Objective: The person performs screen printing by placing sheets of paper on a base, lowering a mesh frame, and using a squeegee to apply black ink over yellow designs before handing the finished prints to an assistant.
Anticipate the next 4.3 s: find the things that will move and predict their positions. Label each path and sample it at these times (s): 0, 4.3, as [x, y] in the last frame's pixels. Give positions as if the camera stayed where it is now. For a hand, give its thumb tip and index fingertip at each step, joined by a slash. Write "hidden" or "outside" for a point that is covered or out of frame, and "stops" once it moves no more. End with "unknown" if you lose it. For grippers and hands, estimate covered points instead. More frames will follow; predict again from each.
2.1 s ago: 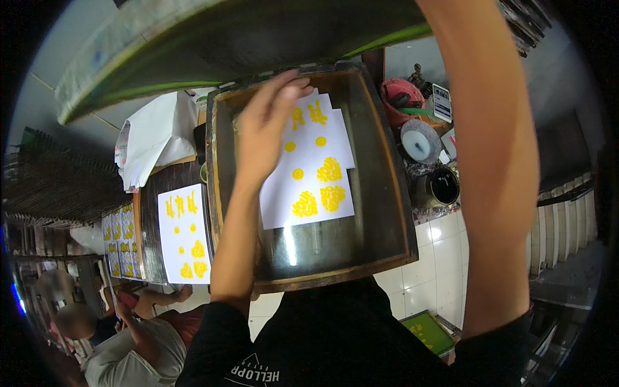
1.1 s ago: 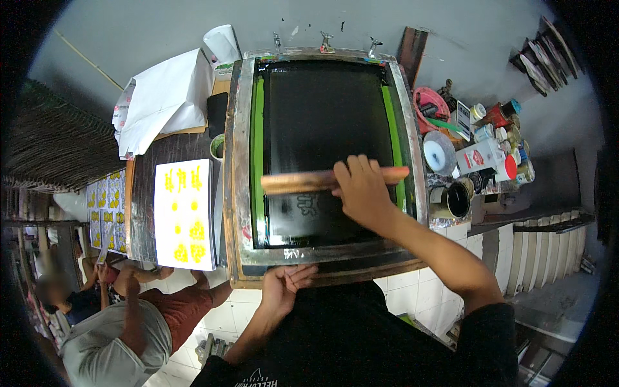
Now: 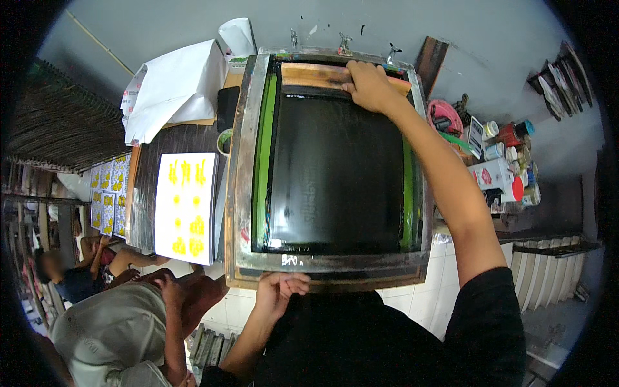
screen printing mesh frame: [334, 166] [413, 20]
paper sheet with yellow designs: [186, 208] [340, 160]
left hand: [286, 273]/[299, 273] [395, 111]/[375, 84]

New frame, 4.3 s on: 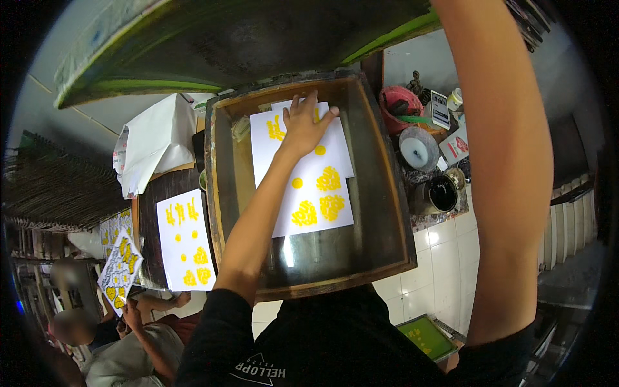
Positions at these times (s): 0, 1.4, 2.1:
screen printing mesh frame: [261, 41] [302, 173] [302, 172]
wooden squeegee: hidden [290, 111] [289, 92]
left hand: [334, 111]/[314, 93] [280, 287]/[296, 284] [278, 285]/[294, 282]
right hand: outside [292, 120]/[291, 102] [287, 96]/[292, 81]

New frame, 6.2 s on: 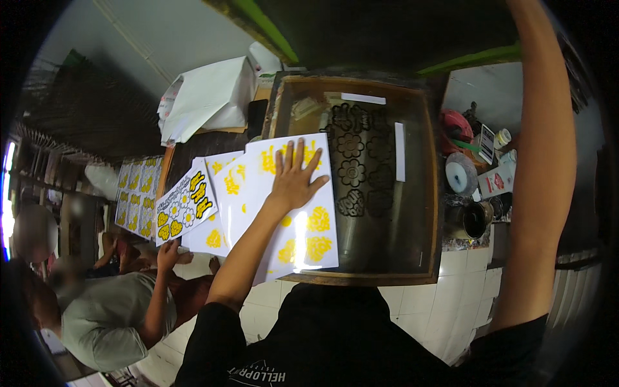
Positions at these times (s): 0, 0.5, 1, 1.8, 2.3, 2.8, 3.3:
wooden squeegee: hidden hidden hidden [351, 222] [358, 124] [361, 70] [360, 78]
paper sheet with yellow designs: [292, 201] [350, 169] [366, 162] hidden hidden hidden hidden
left hand: [328, 179]/[320, 150] [392, 148]/[383, 121] [389, 99]/[382, 79] [309, 259]/[321, 254] [305, 266]/[321, 264] [304, 271]/[321, 270] [307, 270]/[322, 269]

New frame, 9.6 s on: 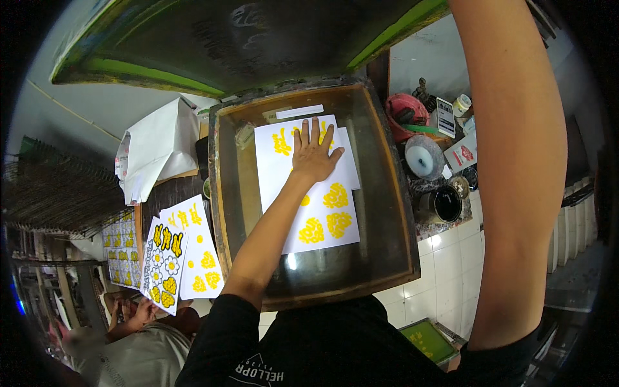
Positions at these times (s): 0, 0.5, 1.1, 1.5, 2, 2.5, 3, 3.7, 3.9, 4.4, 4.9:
wooden squeegee: hidden hidden [313, 234] [317, 245] [297, 127] [287, 83] [289, 110] [296, 106] stops
left hand: [341, 149]/[330, 125] [316, 111]/[305, 92] [281, 286]/[288, 285] [285, 287]/[295, 279] [284, 299]/[296, 300] [284, 300]/[295, 302] [287, 296]/[294, 294] [282, 295]/[288, 296] [283, 296]/[286, 295] [277, 296]/[288, 304] [275, 298]/[283, 306]

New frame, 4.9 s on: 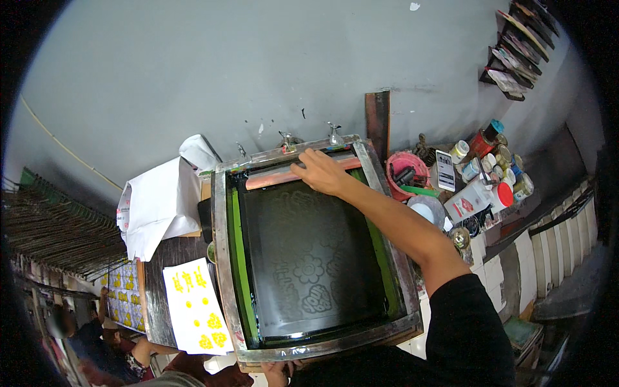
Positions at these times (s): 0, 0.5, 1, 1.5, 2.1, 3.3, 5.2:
screen printing mesh frame: [311, 247] [303, 249] [310, 252] [309, 249] [307, 252] [282, 300] [269, 155]
wooden squeegee: [303, 173] [295, 152] [284, 162] [287, 157] [281, 170] [251, 236] hidden
paper sheet with yellow designs: [195, 307] [195, 307] [195, 307] [195, 307] [195, 307] [195, 307] [228, 323]
left hand: [282, 356]/[290, 362] [274, 353]/[278, 355] [284, 355]/[293, 359] [289, 353]/[296, 356] [289, 352]/[298, 355] [254, 287]/[238, 267] [271, 354]/[274, 343]
right hand: [303, 175]/[295, 167] [296, 162]/[292, 148] [283, 166]/[280, 156] [289, 161]/[284, 151] [284, 174]/[283, 160] [327, 234]/[344, 177] outside

